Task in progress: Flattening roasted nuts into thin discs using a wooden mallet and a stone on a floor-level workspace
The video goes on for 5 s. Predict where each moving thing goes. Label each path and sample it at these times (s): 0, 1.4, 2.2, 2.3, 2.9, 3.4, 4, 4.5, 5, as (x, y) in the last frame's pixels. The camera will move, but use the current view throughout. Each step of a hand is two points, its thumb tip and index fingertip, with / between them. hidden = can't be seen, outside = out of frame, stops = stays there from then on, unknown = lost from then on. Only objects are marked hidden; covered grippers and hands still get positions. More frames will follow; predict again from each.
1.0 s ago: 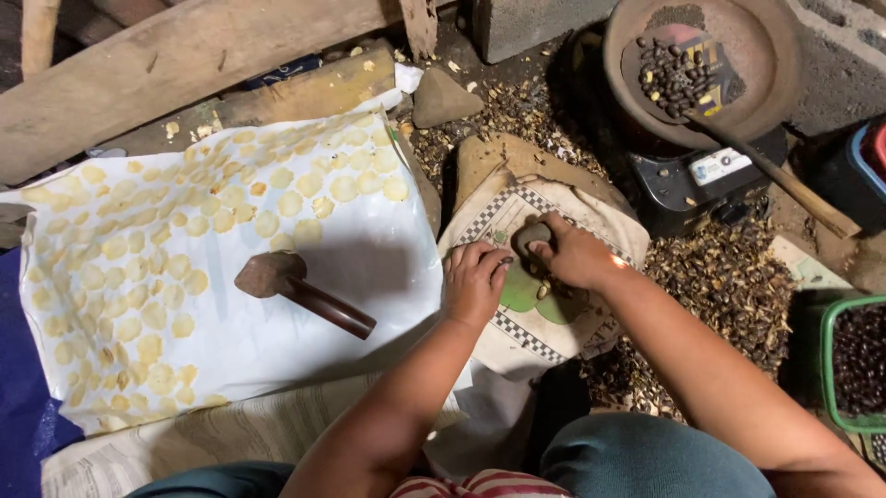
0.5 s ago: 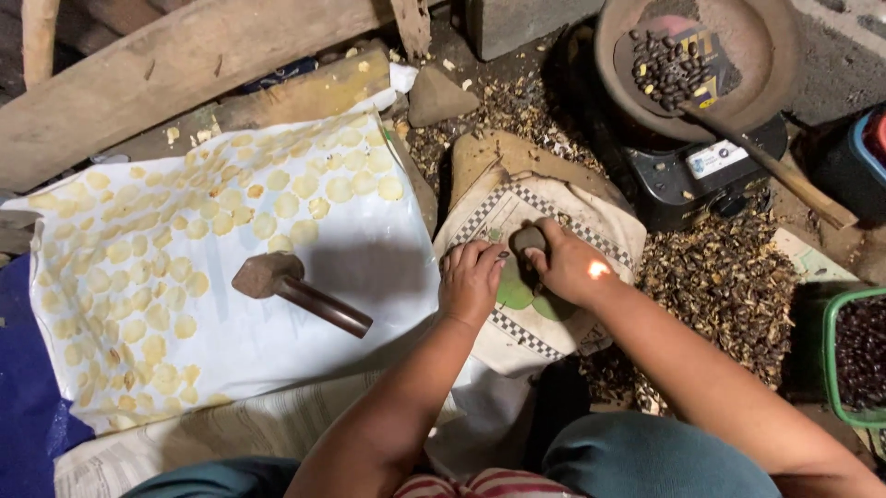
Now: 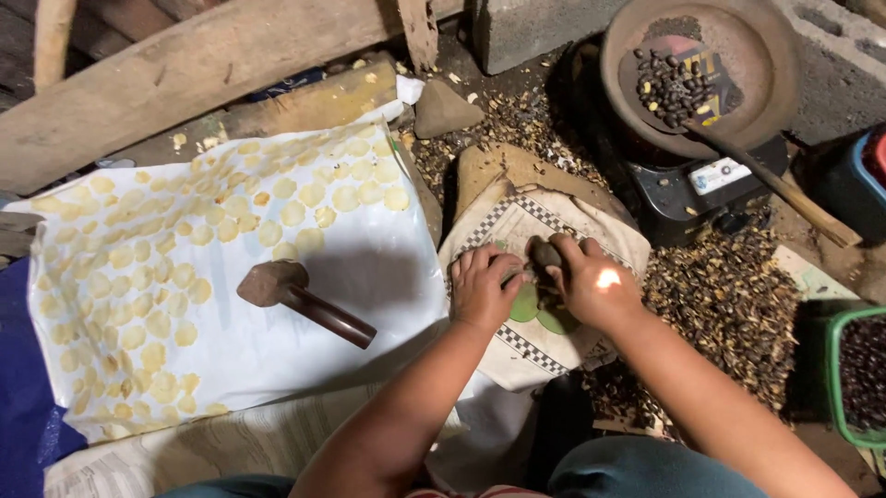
rounded grey-brown pounding stone: (545, 255) (529, 246) (537, 256) (554, 238) (612, 252) (574, 294) (597, 240) (627, 252) (647, 280)
left hand: (521, 280)/(515, 262) (500, 277)/(510, 270) (540, 296)/(516, 241) (548, 302)/(521, 242) (551, 283)/(561, 271) (553, 278)/(554, 270) (561, 261)/(558, 243) (514, 286)/(516, 277) (545, 302)/(549, 291)
right hand: (553, 272)/(555, 236) (532, 270)/(535, 243) (545, 272)/(542, 241) (555, 260)/(559, 230) (611, 269)/(613, 236) (572, 310)/(577, 282) (593, 259)/(603, 232) (602, 283)/(600, 243) (567, 291)/(576, 281)

